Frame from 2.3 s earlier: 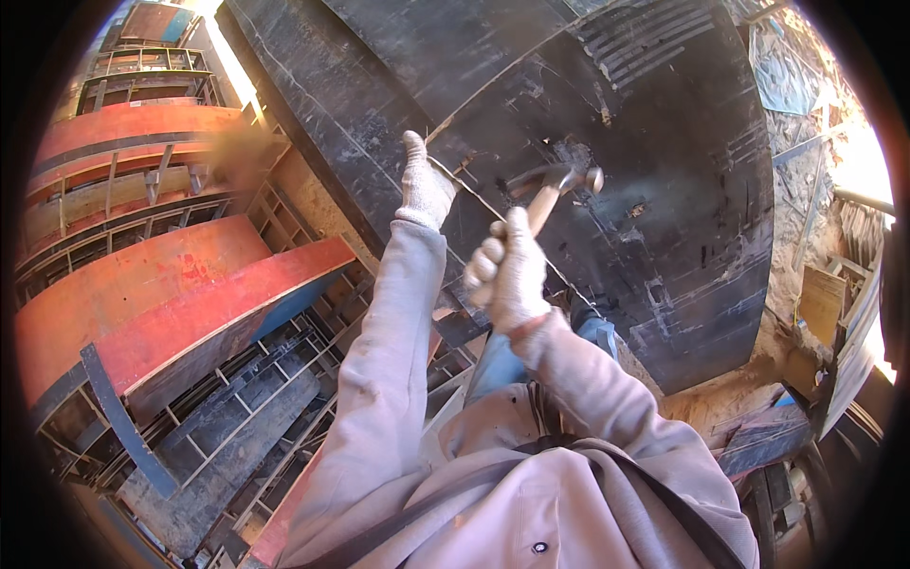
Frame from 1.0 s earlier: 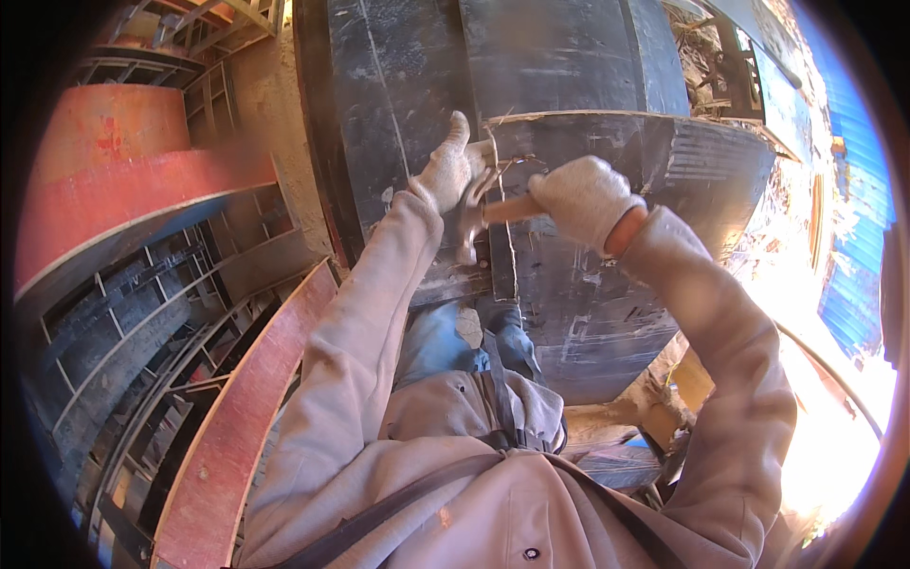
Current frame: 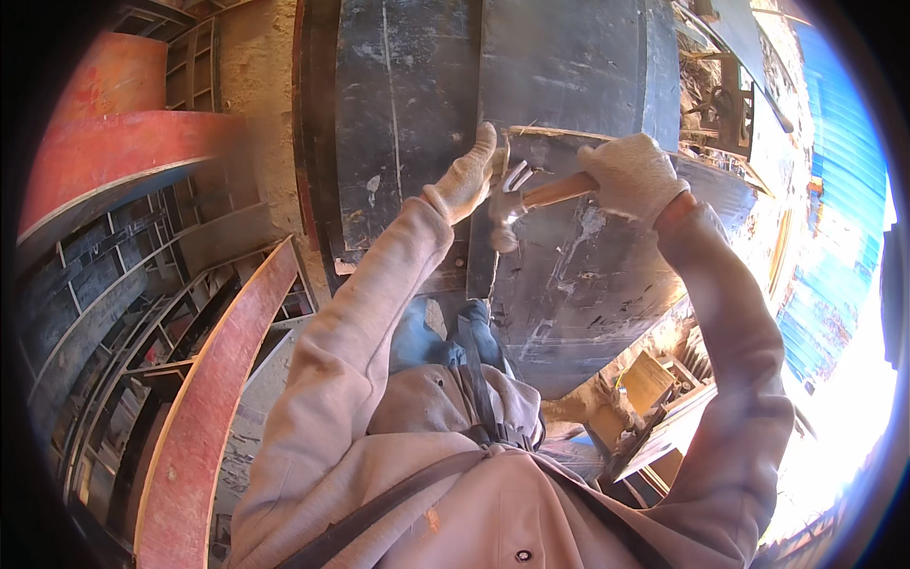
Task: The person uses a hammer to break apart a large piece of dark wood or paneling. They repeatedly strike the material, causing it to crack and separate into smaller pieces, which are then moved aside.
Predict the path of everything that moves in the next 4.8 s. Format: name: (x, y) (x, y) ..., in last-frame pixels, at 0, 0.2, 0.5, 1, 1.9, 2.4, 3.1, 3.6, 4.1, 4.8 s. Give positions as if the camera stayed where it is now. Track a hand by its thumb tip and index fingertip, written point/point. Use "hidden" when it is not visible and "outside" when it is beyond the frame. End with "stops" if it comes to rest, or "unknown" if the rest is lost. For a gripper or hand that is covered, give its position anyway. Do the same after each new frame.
claw hammer with wooden handle: (537, 196) (563, 201) (519, 194) (504, 274) (510, 238) (483, 250) (451, 256) (506, 203) (512, 240) (511, 237)
left hand: (480, 127)/(521, 162) (497, 123)/(527, 149) (462, 125)/(493, 139) (464, 132)/(496, 144) (455, 128)/(503, 154) (446, 134)/(498, 162) (443, 143)/(501, 170) (450, 141)/(491, 165) (446, 147)/(500, 180) (435, 155)/(496, 172)
right hand: (604, 179)/(601, 171) (599, 178)/(602, 172) (569, 193)/(576, 183) (522, 309)/(534, 297) (532, 253)/(541, 249) (494, 279)/(514, 269) (462, 277)/(483, 279) (512, 222)/(519, 231) (517, 258)/(519, 245) (514, 257)/(526, 265)

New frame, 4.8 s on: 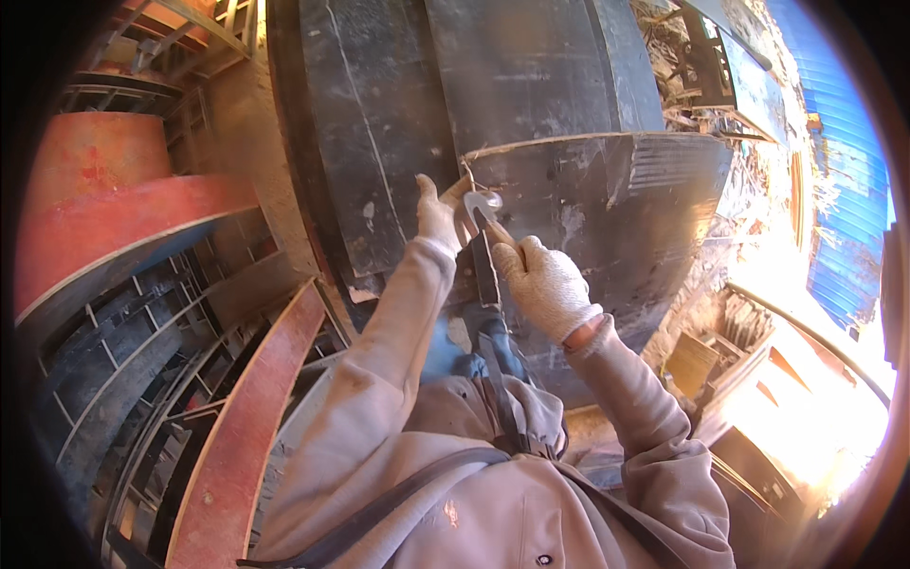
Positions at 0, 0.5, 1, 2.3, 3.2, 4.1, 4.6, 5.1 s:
claw hammer with wooden handle: (495, 232) (480, 180) (524, 236) (498, 258) (490, 226) (538, 227) (558, 247) (549, 254)
left hand: (415, 174)/(478, 177) (440, 169)/(486, 179) (433, 174)/(486, 179) (433, 164)/(505, 175) (428, 169)/(480, 187) (424, 175)/(478, 175) (443, 161)/(489, 170) (436, 164)/(484, 172)
right hand: (500, 250)/(518, 257) (486, 209)/(501, 206) (529, 253)/(540, 255) (503, 280)/(512, 258) (491, 241)/(504, 241) (529, 243)/(511, 258) (576, 243)/(534, 250) (552, 246)/(533, 254)

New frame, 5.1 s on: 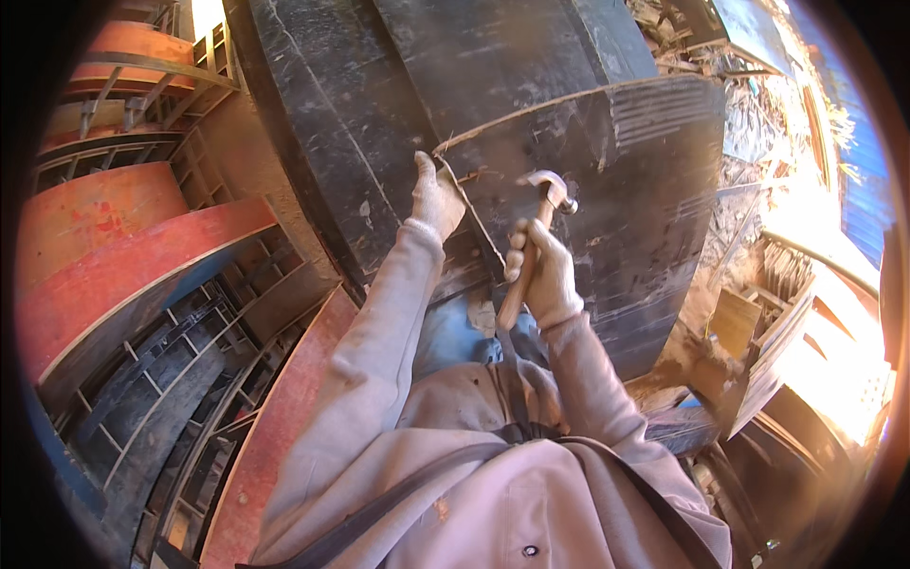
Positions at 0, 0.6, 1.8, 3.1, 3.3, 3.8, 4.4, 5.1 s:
claw hammer with wooden handle: (543, 220) (481, 197) (539, 232) (490, 263) (528, 303) (511, 310) (511, 323) (525, 331)
large dark plywood panel: (604, 213) (590, 208) (600, 215) (583, 220) (581, 213) (584, 225) (598, 254) (606, 267)
left hand: (418, 152)/(469, 150) (431, 124)/(467, 151) (431, 126)/(459, 137) (410, 136)/(447, 142) (393, 132)/(430, 137) (466, 189)/(475, 193) (508, 216)/(495, 215) (518, 239)/(512, 233)
right hand: (544, 212)/(527, 224) (449, 195)/(462, 202) (508, 241)/(507, 240) (478, 279)/(488, 267) (512, 305)/(524, 286) (495, 303)/(494, 306) (494, 325)/(505, 313) (516, 335)/(516, 322)

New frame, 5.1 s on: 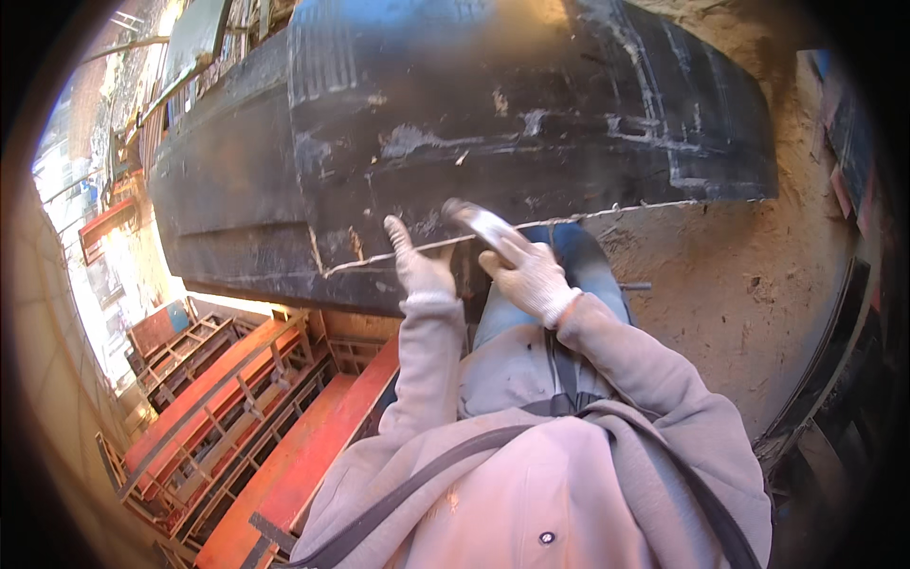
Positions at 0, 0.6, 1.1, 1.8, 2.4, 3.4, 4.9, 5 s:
claw hammer with wooden handle: (498, 242) (640, 230) (632, 235) (608, 207) (602, 216) (743, 248) (619, 266) (620, 261)
large dark plywood panel: (491, 111) (505, 125) (503, 118) (506, 129) (514, 126) (817, 141) (553, 75) (583, 67)
left hand: (384, 224)/(409, 209) (379, 220)/(400, 215) (376, 223)/(398, 213) (374, 223)/(396, 215) (371, 221)/(395, 212) outside/(668, 219) (336, 91)/(343, 103) (324, 78)/(336, 82)
right hand: (485, 258)/(487, 244) (636, 229)/(614, 245) (622, 234)/(605, 243) (602, 208)/(593, 235) (599, 220)/(589, 230) (731, 248)/(721, 254) (606, 257)/(606, 269) (608, 249)/(607, 261)

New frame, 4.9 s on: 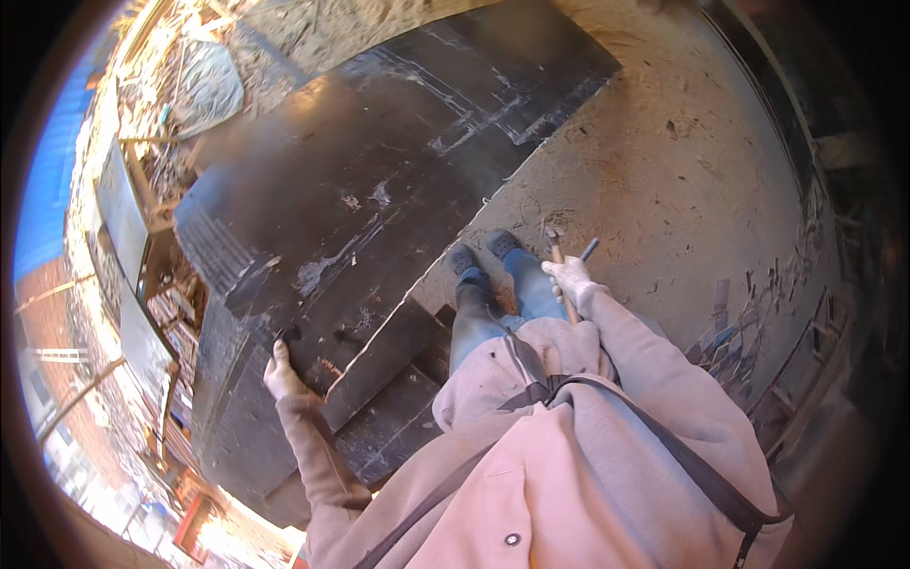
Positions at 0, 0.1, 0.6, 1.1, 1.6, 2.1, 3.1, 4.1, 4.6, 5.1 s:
claw hammer with wooden handle: (557, 259) (554, 255) (572, 134) (665, 88) (690, 93) (681, 57) (625, 0) outside (538, 28) (455, 78)
large dark plywood panel: (384, 192) (388, 177) hidden hidden hidden hidden outside outside (401, 93) (377, 127)
right hand: (542, 264)/(551, 271) (538, 258)/(546, 265) (555, 122)/(555, 133) (648, 69)/(646, 80) (674, 79)/(672, 94) (664, 44)/(660, 60) (620, 11)/(625, 3) outside (547, 30)/(537, 21) (464, 86)/(467, 80)

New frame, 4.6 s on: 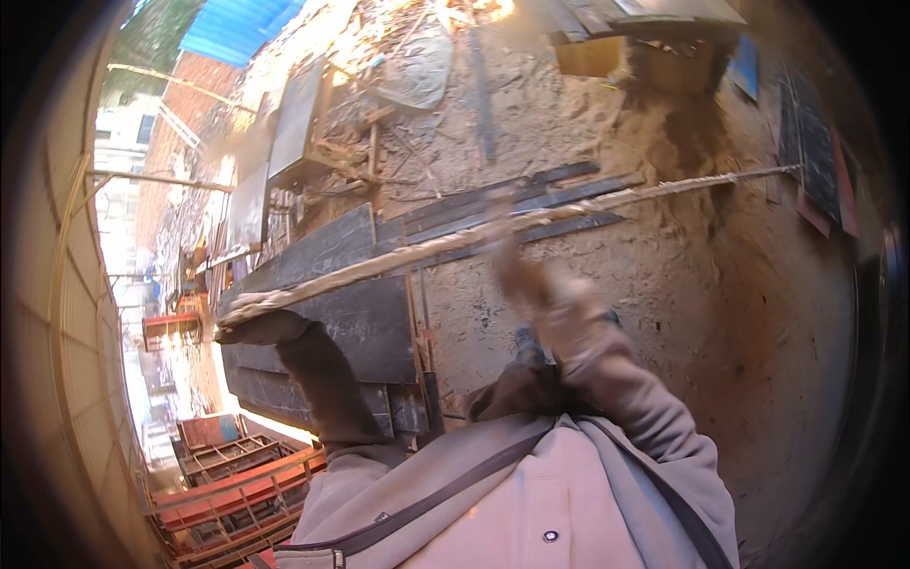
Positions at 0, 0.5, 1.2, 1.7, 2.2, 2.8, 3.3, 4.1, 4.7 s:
claw hammer with wooden handle: (519, 277) (472, 268) (330, 347) (489, 259) (526, 244) (338, 306) (376, 293) (554, 210) (554, 229)
large dark plywood panel: (462, 242) (412, 270) (408, 282) (407, 269) (383, 281) (370, 281) (339, 280) (482, 234) (577, 195)
left hand: (230, 330)/(246, 306) (318, 303)/(292, 301) (327, 298)/(333, 295) (304, 300)/(329, 286) (291, 295)/(312, 301) (259, 314)/(283, 281) (257, 316)/(264, 278) (271, 289)/(269, 275) (502, 202)/(476, 200)
right hand: (524, 282)/(528, 269) (473, 277)/(479, 274) (344, 353)/(339, 345) (486, 270)/(497, 271) (530, 266)/(538, 267) (366, 305)/(375, 303) (403, 296)/(395, 294) (570, 225)/(576, 223) (593, 232)/(593, 233)

